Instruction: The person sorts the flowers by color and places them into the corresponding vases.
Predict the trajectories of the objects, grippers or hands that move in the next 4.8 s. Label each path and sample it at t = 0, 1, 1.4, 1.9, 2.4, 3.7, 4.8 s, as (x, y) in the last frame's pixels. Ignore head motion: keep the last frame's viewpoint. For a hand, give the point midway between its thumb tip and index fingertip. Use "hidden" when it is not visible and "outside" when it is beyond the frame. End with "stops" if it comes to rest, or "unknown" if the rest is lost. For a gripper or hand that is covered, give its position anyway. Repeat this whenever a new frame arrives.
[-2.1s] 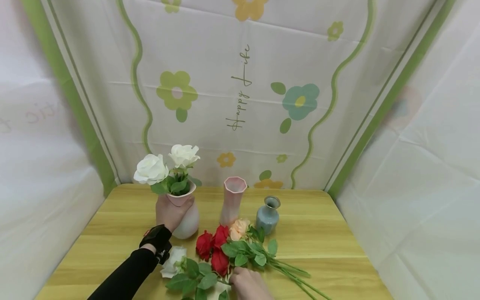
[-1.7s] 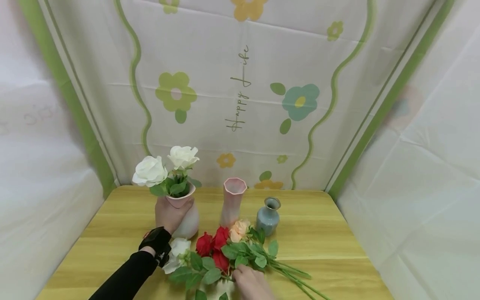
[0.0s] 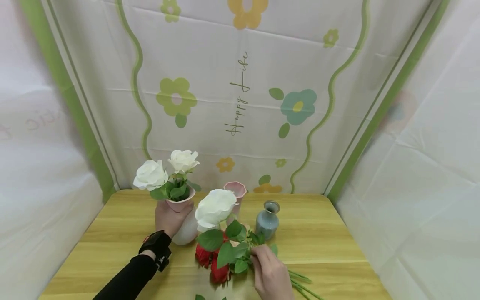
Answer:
large open white rose: (227, 228) (281, 192) (300, 186) (321, 195) (332, 201) (335, 198) (323, 190)
right hand: (251, 258) (265, 238) (271, 233) (277, 231) (284, 226) (290, 207) (281, 199)

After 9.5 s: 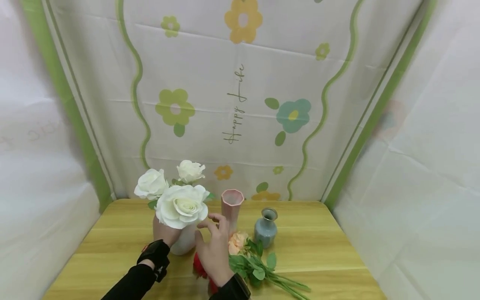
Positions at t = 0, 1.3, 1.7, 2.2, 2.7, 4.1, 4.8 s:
white rose with leafy stem: hidden hidden outside outside outside outside (199, 277)
right hand: (194, 231) outside outside outside outside outside (244, 297)

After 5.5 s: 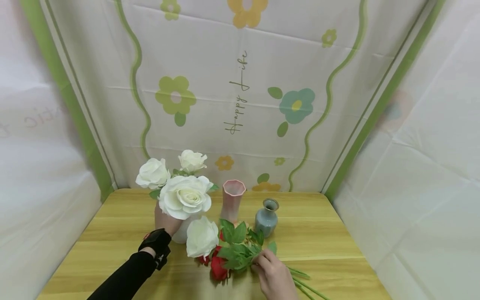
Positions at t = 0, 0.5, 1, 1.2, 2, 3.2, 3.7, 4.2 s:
white rose with leafy stem: (222, 243) (237, 229) (255, 222) (263, 218) (274, 203) hidden hidden hidden
right hand: (252, 270) (254, 262) (256, 258) (257, 254) (255, 241) unknown

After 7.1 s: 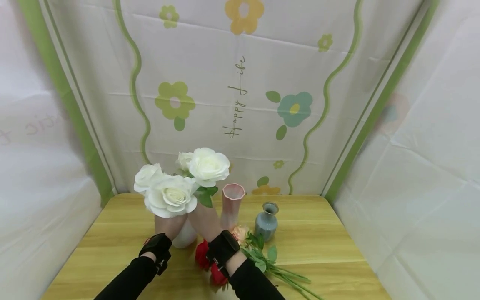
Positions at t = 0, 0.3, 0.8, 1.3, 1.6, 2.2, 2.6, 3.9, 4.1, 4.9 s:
white rose with leafy stem: (208, 172) (211, 184) (212, 191) (209, 194) (210, 191) (206, 195) stops
left hand: (179, 199) (178, 201) (180, 199) (179, 201) (177, 200) (182, 204) (181, 201) (181, 204) (176, 221) (220, 227)
right hand: (189, 201) (189, 199) (188, 207) (190, 205) (187, 199) (185, 214) (203, 222) (263, 263) (266, 264) (263, 271)

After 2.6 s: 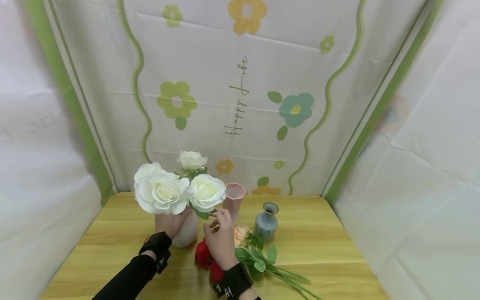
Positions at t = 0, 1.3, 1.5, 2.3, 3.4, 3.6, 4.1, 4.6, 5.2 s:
left hand: (181, 200) (181, 203) (176, 220) (220, 227) (236, 199) (234, 200) stops
right hand: (203, 222) (263, 263) (266, 264) (263, 270) (260, 265) (259, 268) (260, 270) (263, 269) (266, 266)

